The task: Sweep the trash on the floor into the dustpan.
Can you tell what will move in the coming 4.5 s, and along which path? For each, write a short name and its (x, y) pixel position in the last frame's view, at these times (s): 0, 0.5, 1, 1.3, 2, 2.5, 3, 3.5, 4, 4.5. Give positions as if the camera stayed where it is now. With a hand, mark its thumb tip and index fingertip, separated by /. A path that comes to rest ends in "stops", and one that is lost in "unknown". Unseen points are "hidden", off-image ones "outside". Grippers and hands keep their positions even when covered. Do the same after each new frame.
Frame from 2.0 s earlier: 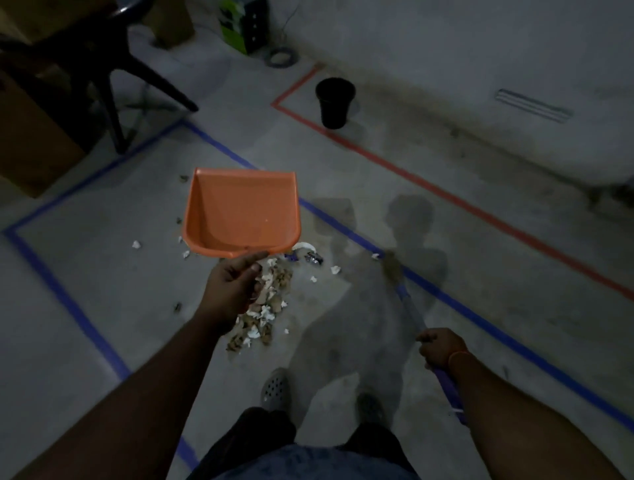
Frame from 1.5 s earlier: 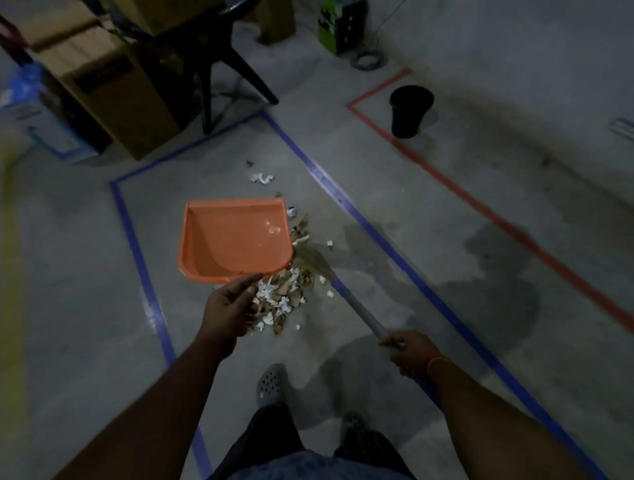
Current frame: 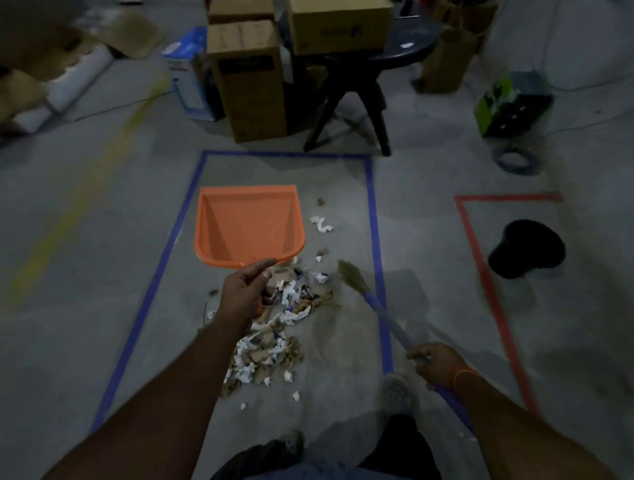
orange plastic dustpan: (250, 227) (287, 236) (308, 229) (337, 194) (346, 178) (353, 220) (358, 243) (352, 278) (359, 311) (369, 316)
grass broom with blue and silver handle: (394, 328) (423, 300) (435, 220) (417, 178) (395, 216) (410, 225) (430, 222) (439, 247) (437, 267) (452, 288)
pile of paper scraps and dry leaves: (271, 327) (333, 300) (283, 305) (283, 305) (368, 215) (391, 238) (399, 265) (399, 265) (403, 288) (412, 289)
left hand: (268, 274)/(275, 262) (320, 274)/(320, 260) (344, 260)/(344, 247) (371, 220)/(368, 207) (382, 202)/(375, 193) (391, 242)/(383, 229) (398, 266)/(390, 250) (395, 301)/(386, 287) (403, 330)/(393, 314) (414, 333)/(403, 318)
right hand: (424, 372)/(412, 363) (484, 328)/(471, 327) (471, 241)/(459, 239) (447, 189)/(438, 190) (428, 215)/(420, 220) (449, 224)/(440, 229) (463, 232)/(454, 233) (463, 260)/(455, 259) (482, 274)/(473, 276) (497, 293)/(488, 295)

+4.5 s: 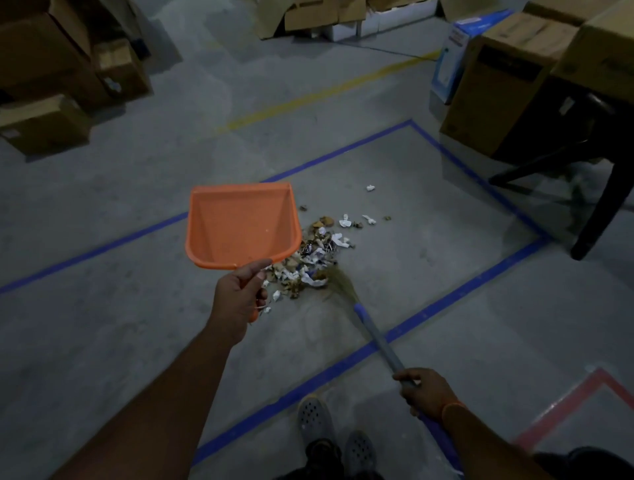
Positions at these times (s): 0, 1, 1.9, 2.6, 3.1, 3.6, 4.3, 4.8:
orange plastic dustpan: (244, 226) (300, 180) (332, 156) (305, 162) (247, 200) (208, 241) (136, 228) (108, 213)
grass broom with blue and silver handle: (380, 342) (442, 238) (442, 183) (406, 225) (370, 262) (335, 313) (223, 341) (153, 346)
pile of paper scraps and dry leaves: (303, 261) (314, 256) (314, 256) (315, 252) (309, 258) stops
left hand: (261, 274)/(269, 261) (317, 219)/(321, 208) (349, 190)/(349, 182) (322, 200)/(324, 192) (258, 244)/(266, 234) (213, 289)/(223, 278) (124, 273)/(135, 267) (89, 251)/(100, 248)
right hand: (409, 394)/(399, 384) (458, 264)/(449, 260) (459, 201)/(452, 199) (436, 252)/(426, 246) (385, 310)/(377, 294) (324, 374)/(328, 340) (193, 382)/(198, 370) (124, 372)/(133, 362)

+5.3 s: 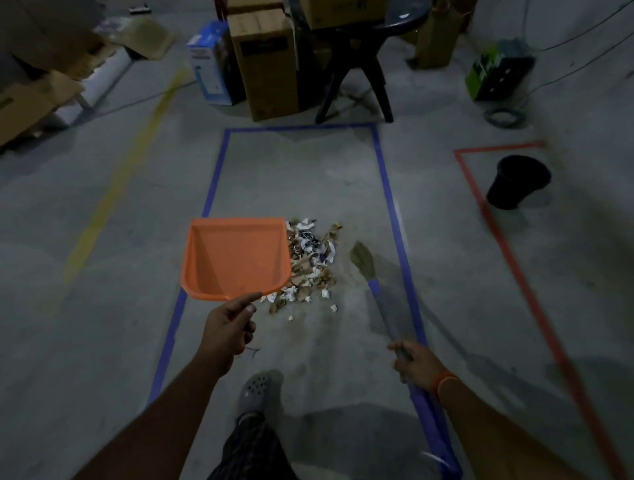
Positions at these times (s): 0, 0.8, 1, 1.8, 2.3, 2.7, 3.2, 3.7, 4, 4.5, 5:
orange plastic dustpan: (237, 259) (261, 273) (274, 269) (265, 265) (270, 267) (275, 269) (274, 273) stops
grass broom with blue and silver handle: (387, 321) (335, 339) (337, 342) (339, 328) (339, 331) (339, 344) (339, 352) (342, 357) (341, 357) (340, 360) (342, 363)
left hand: (250, 307)/(258, 294) (255, 303)/(262, 297) (266, 296)/(273, 292) (264, 285)/(269, 281) (269, 287)/(275, 282) (272, 290)/(278, 284) (271, 294)/(277, 288) stops
right hand: (397, 364)/(390, 352) (331, 375)/(330, 362) (332, 375)/(332, 358) (335, 336)/(334, 317) (336, 329)/(336, 320) (332, 346)/(331, 338) (335, 350)/(333, 335) (338, 349)/(335, 334) (335, 342)/(335, 339) (333, 346)/(333, 341) (336, 346)/(334, 335)

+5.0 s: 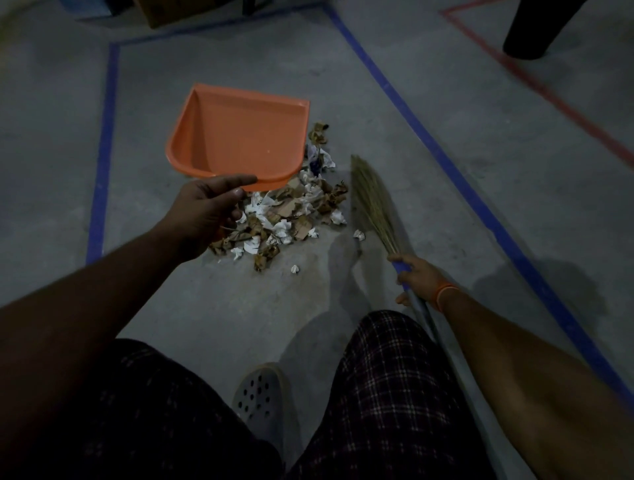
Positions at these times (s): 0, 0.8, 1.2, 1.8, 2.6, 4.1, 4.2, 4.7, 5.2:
orange plastic dustpan: (241, 138) (240, 142) (216, 170) (216, 276) (201, 292) (237, 256) (237, 257) (235, 261) (228, 258)
grass broom with blue and silver handle: (420, 305) (424, 293) (411, 272) (414, 283) (410, 293) (394, 312) (393, 312) (393, 320) (399, 310)
pile of paper scraps and dry leaves: (282, 202) (282, 202) (282, 202) (282, 202) (259, 201) (252, 202) (251, 203) (247, 208) (243, 208)
left hand: (242, 194)/(255, 181) (240, 200)/(254, 189) (207, 219)/(223, 209) (183, 317)/(199, 313) (164, 331)/(181, 328) (221, 290)/(235, 285) (222, 290)/(235, 284) (224, 289)/(238, 283) (217, 288)/(231, 281)
right hand: (400, 280)/(387, 264) (401, 251)/(398, 255) (391, 233)/(376, 220) (398, 258)/(380, 250) (389, 270)/(374, 265) (366, 297)/(347, 294) (367, 299)/(348, 297) (362, 306)/(343, 304) (366, 294)/(349, 290)

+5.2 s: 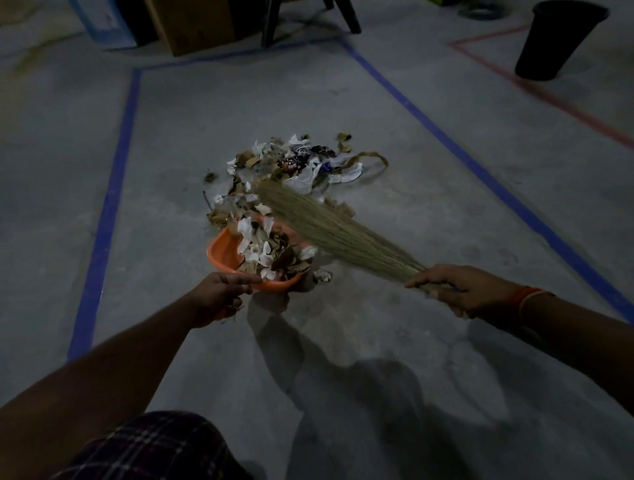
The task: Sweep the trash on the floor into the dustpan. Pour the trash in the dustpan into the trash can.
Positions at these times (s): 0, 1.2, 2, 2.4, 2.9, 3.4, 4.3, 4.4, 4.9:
orange plastic dustpan: (258, 255) (234, 245) (264, 199) (307, 173) outside outside outside outside outside
grass broom with blue and silver handle: (477, 307) (497, 309) (479, 269) (489, 238) outside hidden outside outside outside
pile of paper scraps and dry leaves: (277, 198) (264, 199) (271, 196) (312, 176) outside outside outside outside (567, 11)
left hand: (244, 290)/(260, 282) (227, 283)/(242, 271) (251, 244)/(267, 234) (290, 220)/(305, 212) outside outside outside outside outside
right hand: (430, 291)/(409, 285) (454, 291)/(431, 289) (436, 235)/(414, 230) (451, 201)/(434, 195) outside unknown

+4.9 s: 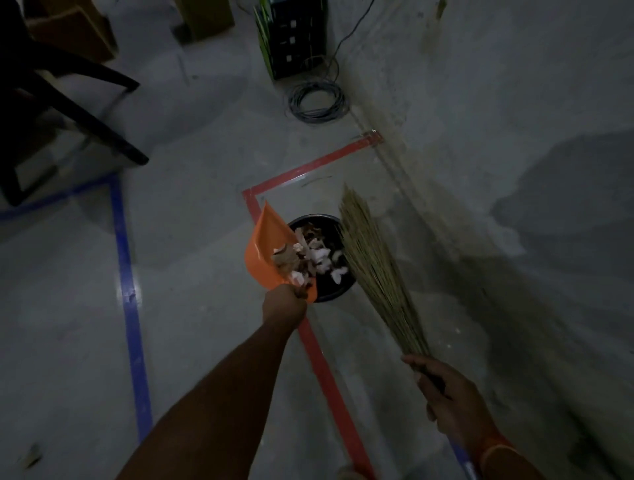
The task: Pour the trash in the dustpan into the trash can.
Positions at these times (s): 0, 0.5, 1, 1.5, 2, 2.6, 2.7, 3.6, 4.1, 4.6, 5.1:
orange plastic dustpan: (277, 255) (273, 244) (269, 244) (258, 235) (6, 352) hidden hidden hidden outside outside outside
grass broom with blue and silver handle: (440, 408) (436, 407) (432, 411) (438, 421) outside hidden hidden hidden outside outside outside
pile of paper scraps and dry leaves: (310, 259) (316, 264) (323, 273) (323, 273) (323, 273) (323, 273) (323, 273) hidden hidden hidden hidden
left hand: (296, 306)/(308, 295) (294, 290)/(298, 294) (284, 295)/(288, 297) (269, 302)/(292, 293) (53, 466)/(83, 444) unknown
right hand: (420, 376)/(405, 361) (412, 373)/(395, 359) (404, 373)/(388, 361) (404, 382)/(382, 370) outside unknown

